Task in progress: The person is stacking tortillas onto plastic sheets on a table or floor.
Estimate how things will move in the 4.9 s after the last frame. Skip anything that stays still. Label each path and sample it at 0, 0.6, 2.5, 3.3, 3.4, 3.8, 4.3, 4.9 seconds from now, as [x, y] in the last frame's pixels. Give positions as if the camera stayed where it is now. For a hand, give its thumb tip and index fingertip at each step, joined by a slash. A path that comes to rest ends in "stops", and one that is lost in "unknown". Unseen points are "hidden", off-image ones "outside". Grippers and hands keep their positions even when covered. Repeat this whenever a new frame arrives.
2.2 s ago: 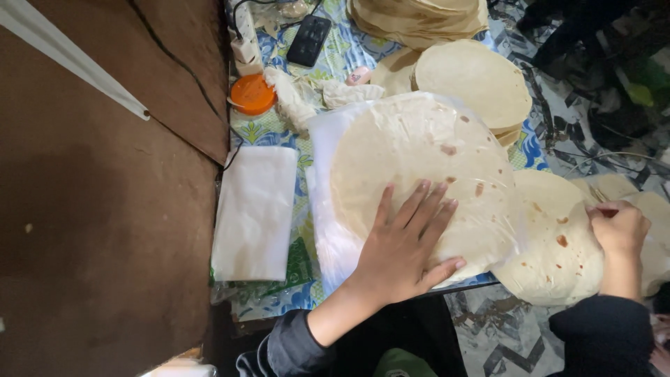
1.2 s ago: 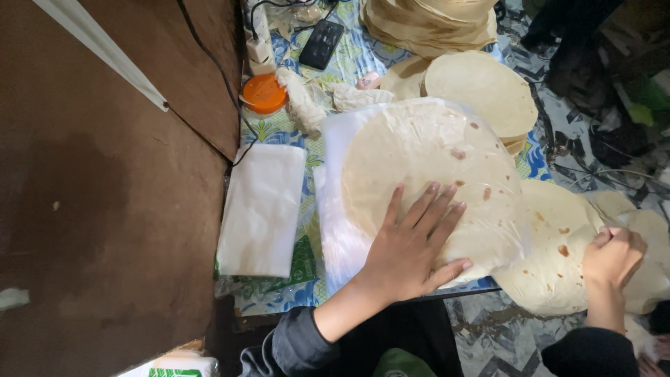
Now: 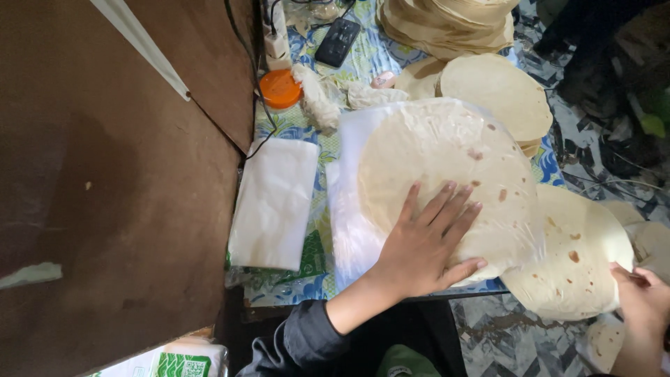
large tortilla with many brown spots: [567, 253] [576, 256] [566, 273] [458, 180] [461, 176] [465, 169] stops
left hand: [482, 263]/[474, 205] [479, 263]/[471, 204] [432, 265]/[437, 259] [380, 149]/[372, 152] [380, 150]/[372, 155] [380, 150]/[371, 156] [379, 150]/[372, 155] [394, 167]/[374, 156]
right hand: [613, 267]/[625, 272] [568, 256]/[598, 245] [651, 79]/[627, 80] [521, 131]/[515, 115] [525, 124]/[518, 106] [529, 114]/[525, 99] [519, 115]/[521, 97] [517, 162]/[536, 101]

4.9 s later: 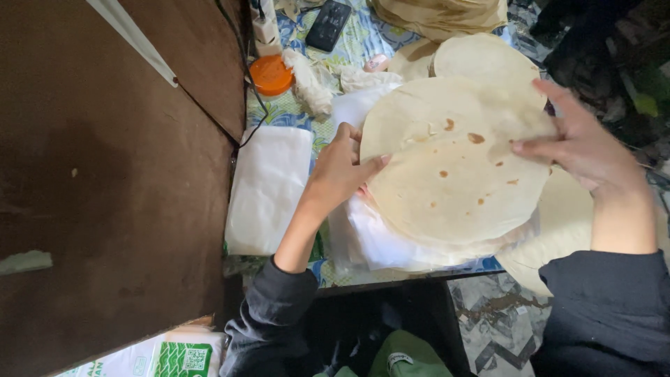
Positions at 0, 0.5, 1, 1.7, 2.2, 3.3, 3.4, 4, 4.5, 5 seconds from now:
large tortilla with many brown spots: [457, 160] [454, 163] [447, 166] stops
translucent plastic sheet: [268, 191] [268, 191] [268, 191] [269, 192] [267, 196] [458, 206] [461, 210] [468, 218] [460, 230] [442, 165]
left hand: [388, 158]/[367, 147] [390, 189]/[342, 130] [345, 205]/[305, 161] [295, 200]/[271, 192] [306, 218]/[288, 200] [283, 211]/[270, 189] [287, 202]/[276, 181] [416, 285]/[390, 185] [350, 171]/[359, 171] [372, 97]/[362, 112]
right hand: [512, 150]/[531, 87] [521, 173]/[532, 104] [428, 168]/[432, 118] [417, 178]/[417, 138] [295, 223]/[298, 206] [515, 160]/[531, 122] [519, 175]/[532, 126] [511, 134]/[509, 127] [546, 160]/[528, 141] [508, 89]/[508, 117]

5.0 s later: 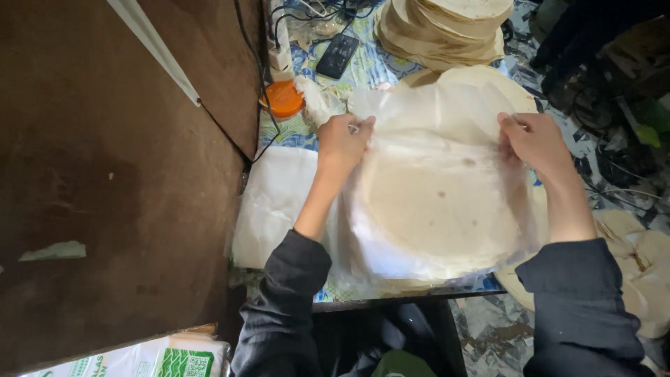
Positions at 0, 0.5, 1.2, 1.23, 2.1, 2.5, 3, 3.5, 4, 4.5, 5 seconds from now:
left hand: [374, 120]/[365, 133] [375, 142]/[353, 136] [365, 187]/[354, 166] [365, 187]/[355, 166] [364, 192]/[363, 153] [399, 177]/[406, 161] [433, 175]/[395, 128] [437, 204]/[389, 131] [435, 209]/[386, 131] [412, 187]/[407, 167] [397, 176]/[375, 140]
right hand: [501, 115]/[502, 140] [505, 127]/[519, 124] [511, 174]/[505, 152] [512, 173]/[505, 152] [513, 170]/[505, 150] [509, 167]/[486, 138] [477, 160]/[496, 135] [497, 167]/[502, 143] [443, 179]/[451, 139] [481, 182]/[485, 149] [519, 181]/[513, 159]

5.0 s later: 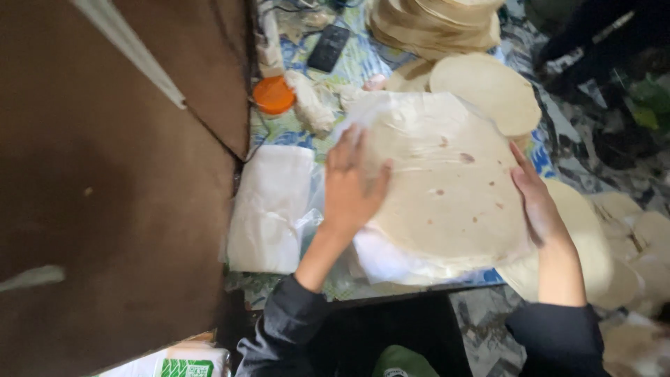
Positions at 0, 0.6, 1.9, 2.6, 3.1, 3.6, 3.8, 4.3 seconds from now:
left hand: [388, 168]/[364, 131] [405, 199]/[422, 182] [444, 200]/[433, 157] stops
right hand: [514, 167]/[507, 144] [527, 202]/[534, 176] [499, 257]/[508, 245] [498, 250]/[521, 231] [499, 245]/[523, 230] [517, 237]/[525, 230] [502, 234]/[519, 221] [506, 216]/[516, 208]

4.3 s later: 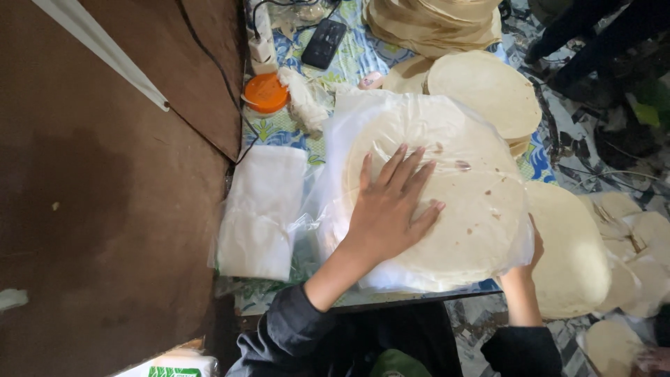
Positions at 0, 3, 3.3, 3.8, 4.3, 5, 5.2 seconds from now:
large pale tortilla with few spots: [554, 249] [535, 247] [452, 194] [445, 187] [440, 186] stops
translucent plastic sheet: [269, 216] [269, 216] [269, 216] [269, 216] [269, 216] [290, 206] [324, 174]
left hand: [439, 208]/[429, 165] [439, 216]/[439, 180] [379, 159]/[369, 158] [363, 154]/[354, 161] [363, 171]/[351, 177] [290, 209]/[287, 208] [293, 210]/[293, 195]
right hand: [504, 221]/[514, 214] [657, 126]/[668, 125] [523, 146]/[524, 138] [501, 129]/[510, 118] [495, 143]/[494, 128] [443, 177]/[439, 140] [434, 188]/[427, 167]

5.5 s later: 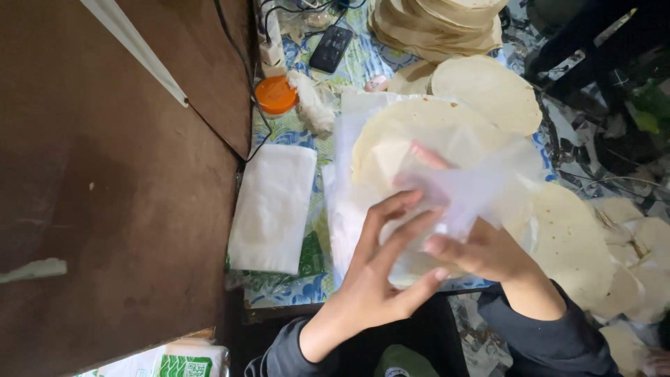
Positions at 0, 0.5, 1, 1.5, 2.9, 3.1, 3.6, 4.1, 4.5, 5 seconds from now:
translucent plastic sheet: [455, 194] [453, 222] [464, 203] [450, 173] [437, 174] [437, 177] [440, 179] [439, 179] [434, 189] [441, 190]
left hand: [441, 276]/[432, 217] [460, 254]/[460, 252] [434, 230]/[465, 142] [369, 149]/[362, 134] [369, 196]/[353, 164] [375, 208]/[372, 189] [374, 227]/[371, 189] [372, 228]/[379, 205] [438, 164]/[423, 133] [411, 180]/[360, 142]
right hand: [428, 256]/[412, 163] [564, 213]/[446, 177] [516, 183]/[450, 182] [491, 134]/[523, 88] [508, 164]/[500, 145] [514, 165]/[504, 148] [531, 204]/[525, 159] [529, 211]/[520, 169] [452, 145]/[443, 120] [518, 165]/[505, 146]

